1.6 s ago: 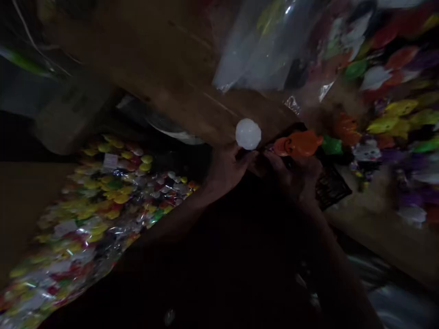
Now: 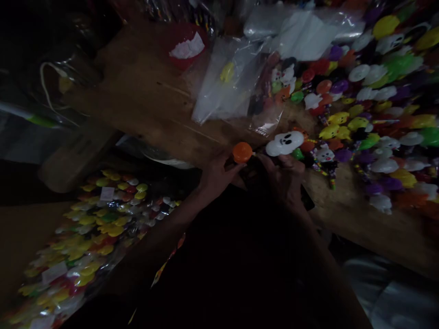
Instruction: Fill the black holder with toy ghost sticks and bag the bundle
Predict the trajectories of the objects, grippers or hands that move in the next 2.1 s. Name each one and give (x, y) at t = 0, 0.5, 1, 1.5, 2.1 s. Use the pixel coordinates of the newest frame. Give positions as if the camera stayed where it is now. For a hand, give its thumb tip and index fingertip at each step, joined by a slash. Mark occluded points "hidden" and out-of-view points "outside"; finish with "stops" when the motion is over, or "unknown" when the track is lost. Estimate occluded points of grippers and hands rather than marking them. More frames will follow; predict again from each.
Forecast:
white ghost stick: (285, 143) (252, 149) (261, 146) (253, 147) (256, 149)
green toy stick: (298, 154) (298, 154) (298, 154) (297, 144) (280, 137)
left hand: (242, 165)/(238, 156) (241, 170)/(233, 137) (267, 157)/(281, 138) (260, 155)/(270, 135) (260, 156)/(274, 124)
right hand: (260, 154)/(259, 157) (248, 158)/(248, 165) (317, 173)/(312, 164) (283, 155)/(277, 153) (268, 152)/(268, 152)

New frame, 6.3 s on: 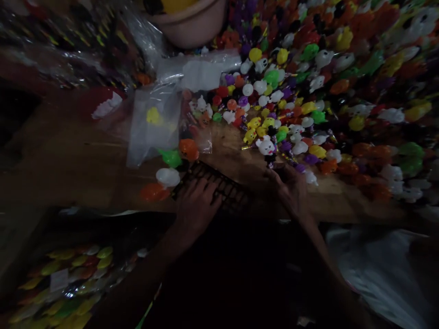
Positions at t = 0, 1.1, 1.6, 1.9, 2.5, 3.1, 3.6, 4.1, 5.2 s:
black grid holder: (213, 189) (205, 188) (205, 188) (205, 188) (205, 188) (205, 188) (206, 187) (206, 183) (226, 184)
white ghost stick: (168, 177) (168, 177) (168, 177) (168, 177) (168, 177) (168, 177) (166, 174) (180, 161) (192, 152)
orange ghost stick: (154, 192) (154, 192) (154, 192) (154, 192) (154, 192) (154, 192) (151, 190) (165, 171) (178, 161)
green toy stick: (171, 158) (171, 158) (171, 158) (171, 158) (171, 158) (171, 158) (169, 155) (186, 143) (193, 134)
orange pumpkin stick: (189, 150) (189, 150) (189, 150) (189, 150) (189, 150) (189, 150) (185, 145) (201, 140) (206, 130)
white cat toy stick: (265, 145) (240, 163) (249, 159) (261, 173) (261, 172) (244, 154) (253, 171) (236, 160) (268, 144)
left hand: (213, 192)/(214, 191) (243, 178)/(247, 171) (250, 170)/(249, 175) (261, 180)/(254, 177) (256, 180)/(252, 179) (257, 170)/(256, 163) (200, 215)/(202, 201) (193, 202)/(196, 193) (201, 198)/(205, 183)
right hand: (267, 170)/(267, 170) (245, 190)/(240, 182) (261, 182)/(262, 170) (263, 169)/(254, 160) (260, 168)/(253, 167) (254, 182)/(250, 170) (230, 188)/(232, 189) (215, 178)/(220, 177) (235, 163)/(239, 165)

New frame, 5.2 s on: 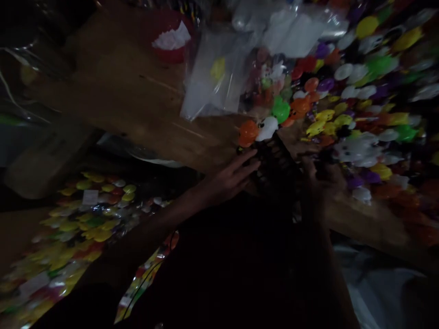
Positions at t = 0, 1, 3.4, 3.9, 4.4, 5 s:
black grid holder: (278, 174) (284, 173) hidden hidden (273, 164) (284, 173)
green toy stick: (281, 110) (292, 124) stops
orange pumpkin stick: (299, 109) (306, 125) stops
white cat toy stick: (357, 149) (282, 145) hidden hidden (256, 151) (256, 151)
left hand: (248, 177)/(259, 165) (238, 159)/(245, 143) unknown
right hand: (301, 156)/(300, 159) (253, 155)/(254, 156) unknown

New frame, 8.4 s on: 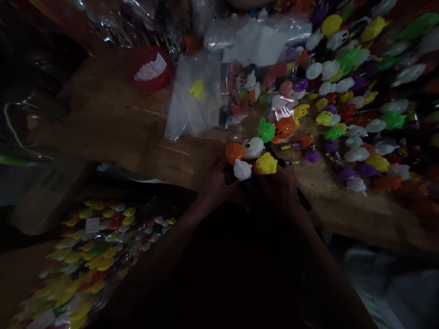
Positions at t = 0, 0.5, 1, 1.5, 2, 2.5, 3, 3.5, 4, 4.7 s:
yellow toy stick with orange collar: (266, 164) (265, 166) (281, 160) stops
red toy stick: hidden hidden hidden hidden hidden (368, 163) (350, 162) (282, 149) (293, 155) (297, 150)
left hand: (242, 178)/(235, 161) (272, 170)/(281, 122) (269, 158)/(280, 131) (268, 159)/(296, 126) (270, 159)/(290, 129) (285, 151)/(284, 117) (292, 144)/(290, 112) (274, 141)/(286, 118) (294, 152)/(291, 115) (287, 153)/(305, 122)
right hand: (256, 169)/(257, 176) (256, 177)/(251, 180) (407, 137)/(390, 139) (401, 116)/(382, 115) (383, 103)/(369, 102) (317, 181)/(301, 185) (295, 175)/(292, 173) (266, 160)/(262, 159) (263, 165)/(262, 171) (339, 110)/(329, 111)

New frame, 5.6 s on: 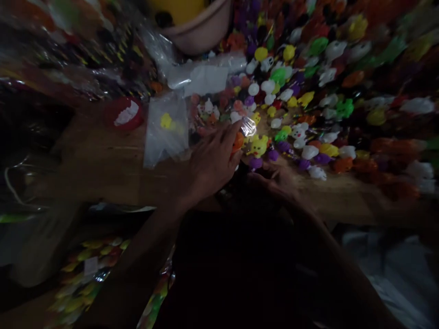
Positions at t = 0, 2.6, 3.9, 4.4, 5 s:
green toy stick: hidden (262, 182) (231, 184) (223, 186) (223, 186)
left hand: (240, 153)/(241, 125) (218, 183)/(220, 176) (224, 188)/(225, 179) unknown
right hand: (251, 171)/(251, 171) (235, 191)/(242, 199) (228, 192)/(231, 198) (332, 124)/(322, 124) (319, 128)/(325, 125)

